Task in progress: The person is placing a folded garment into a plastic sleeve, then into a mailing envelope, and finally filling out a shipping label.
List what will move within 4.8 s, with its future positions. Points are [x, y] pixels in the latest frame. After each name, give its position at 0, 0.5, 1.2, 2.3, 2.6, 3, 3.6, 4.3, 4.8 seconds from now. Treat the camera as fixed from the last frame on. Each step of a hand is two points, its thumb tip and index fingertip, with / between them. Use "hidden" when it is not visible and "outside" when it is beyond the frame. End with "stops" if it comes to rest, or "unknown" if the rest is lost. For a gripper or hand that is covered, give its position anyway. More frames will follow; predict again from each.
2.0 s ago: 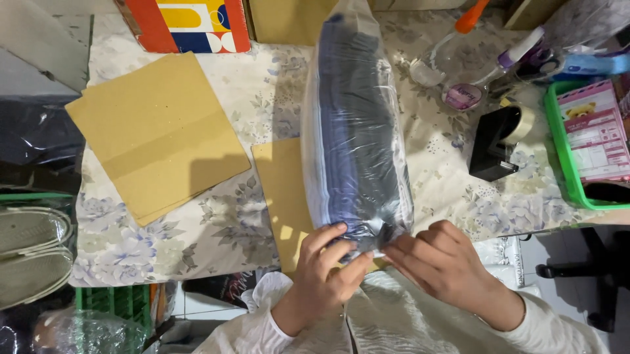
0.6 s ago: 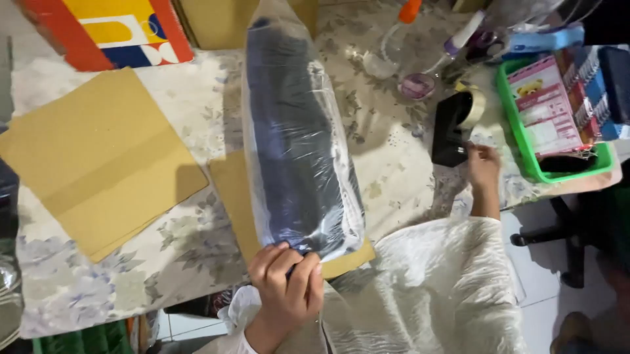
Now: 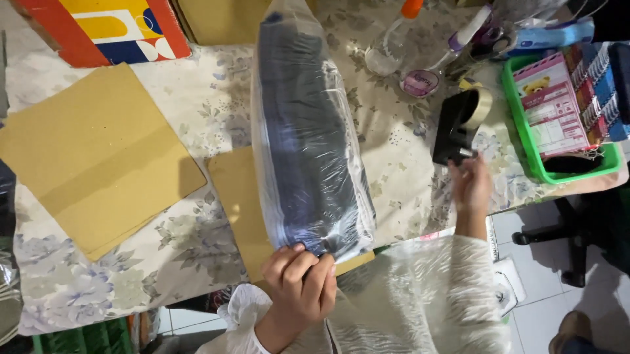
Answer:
folded clothes in clear plastic bag: [310, 138] [304, 143] [302, 138] [317, 140] [322, 141] [317, 140] [319, 147] [311, 144] [290, 146]
left hand: [325, 273]/[330, 259] [325, 271]/[326, 258] [322, 266]/[325, 256] [334, 265]/[331, 259] [338, 266]/[337, 259] [332, 268]/[329, 262] [326, 270]/[324, 266] [330, 277]/[322, 261] [219, 267]/[217, 218]
right hand: [471, 158]/[471, 151] [413, 225]/[410, 245] [368, 232]/[369, 186] [469, 142]/[464, 142] [458, 162]/[457, 170] [429, 194]/[423, 202] [358, 282]/[354, 273] [338, 262]/[410, 224] [390, 164]/[388, 141]

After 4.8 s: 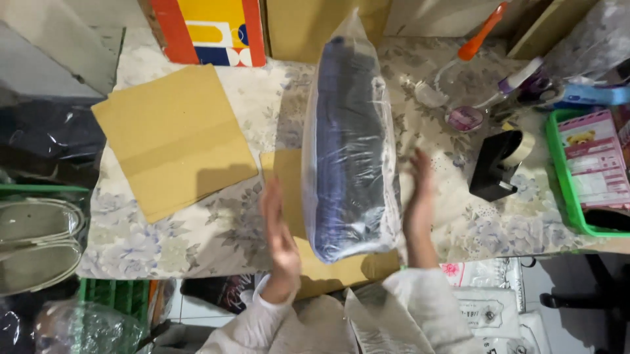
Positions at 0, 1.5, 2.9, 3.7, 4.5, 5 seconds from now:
folded clothes in clear plastic bag: [350, 148] [329, 178] [332, 172] [334, 171] [334, 167] [335, 164]
left hand: [273, 238]/[278, 197] [329, 269]/[325, 237] [382, 307]/[381, 286] [382, 292]/[381, 287] [376, 294]/[374, 284] [375, 282]/[377, 282]
right hand: [435, 180]/[436, 160] [410, 278]/[372, 242] [394, 301]/[388, 289] [395, 290]/[389, 280] [394, 286]/[394, 278] [502, 183]/[515, 182]

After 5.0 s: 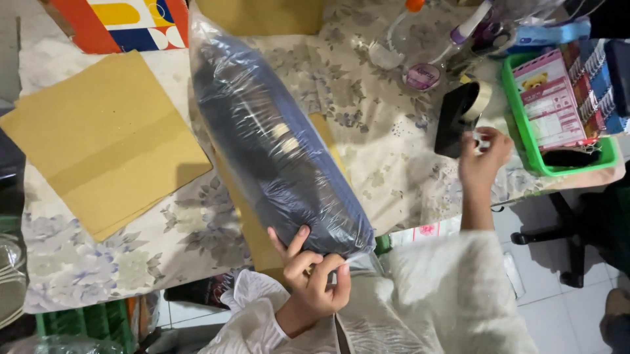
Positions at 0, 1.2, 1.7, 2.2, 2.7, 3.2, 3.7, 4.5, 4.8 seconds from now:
left hand: [340, 266]/[343, 264] [342, 265]/[345, 262] [344, 263]/[348, 259] [343, 262]/[350, 259] [344, 264]/[347, 260] [342, 268]/[344, 266] [341, 269]/[345, 266] [338, 271]/[338, 266] [345, 273]/[329, 278]
right hand: [461, 138]/[473, 135] [403, 227]/[396, 236] [365, 260]/[365, 251] [369, 254]/[438, 214] [380, 254]/[384, 212] [466, 136]/[467, 139] [461, 153]/[476, 149] [356, 272]/[352, 262] [350, 258]/[403, 232]

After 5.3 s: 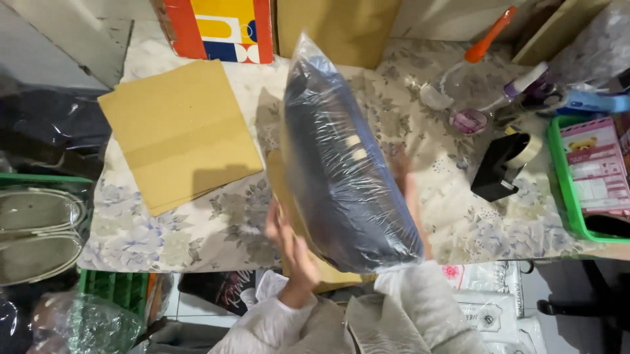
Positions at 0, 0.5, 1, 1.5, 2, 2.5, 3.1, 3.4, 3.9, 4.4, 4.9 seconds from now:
folded clothes in clear plastic bag: [349, 167] [315, 193] [300, 185] [300, 192] [286, 191] [286, 188] [281, 190] [282, 190] [287, 188] [292, 185] [293, 183]
left hand: [306, 235]/[292, 204] [212, 192]/[214, 190] [338, 202]/[338, 168] [352, 247]/[366, 213] [341, 264]/[368, 233] [388, 255]/[398, 234] [380, 257]/[379, 257] [379, 248]/[376, 246] [388, 248]/[389, 251] [360, 196]/[342, 157] [334, 238]/[332, 224]
right hand: [430, 190]/[424, 168] [428, 216]/[425, 180] [504, 180]/[510, 184] [505, 196]/[518, 190] [460, 229]/[452, 230] [402, 281]/[415, 249] [385, 270]/[384, 260] [386, 256]/[387, 246] [369, 228]/[369, 217] [447, 217]/[447, 210] [504, 181]/[511, 177]

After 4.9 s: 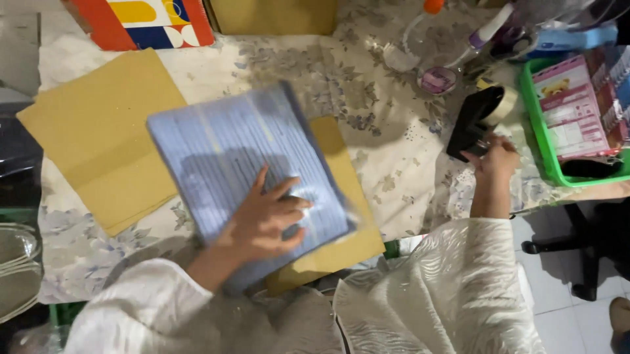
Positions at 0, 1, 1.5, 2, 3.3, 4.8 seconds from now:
folded clothes in clear plastic bag: [251, 182] [247, 183] [246, 182] [254, 180] [251, 167] [284, 209]
left hand: [305, 233]/[300, 219] [354, 234]/[352, 237] [357, 238]/[346, 242] [255, 187]/[256, 171] [203, 157]/[198, 135] [239, 213]/[230, 178]
right hand: [480, 139]/[487, 134] [366, 244]/[356, 229] [367, 260]/[371, 240] [323, 270]/[320, 260] unknown

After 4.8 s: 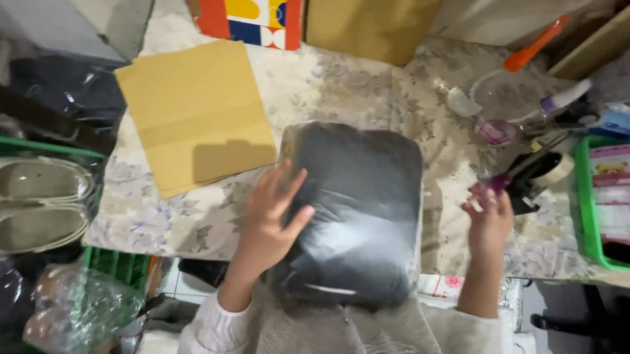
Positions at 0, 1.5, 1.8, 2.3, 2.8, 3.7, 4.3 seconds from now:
folded clothes in clear plastic bag: [349, 214] [363, 211] [360, 210] [361, 210] [363, 212] [362, 210] [362, 216]
small purple-handled scissors: [510, 175] [396, 229] [390, 222] [473, 207] [457, 207] stops
left hand: [308, 208]/[307, 174] [366, 219]/[351, 178] [366, 219]/[352, 178] [364, 220]/[349, 179] [375, 209]/[361, 168] [375, 198]/[362, 169] [350, 228]/[347, 195]
right hand: [482, 189]/[479, 189] [408, 247]/[412, 266] [406, 243]/[406, 260] [457, 225]/[476, 221] [391, 162]/[375, 140] [369, 176]/[360, 165] [443, 204]/[429, 207]

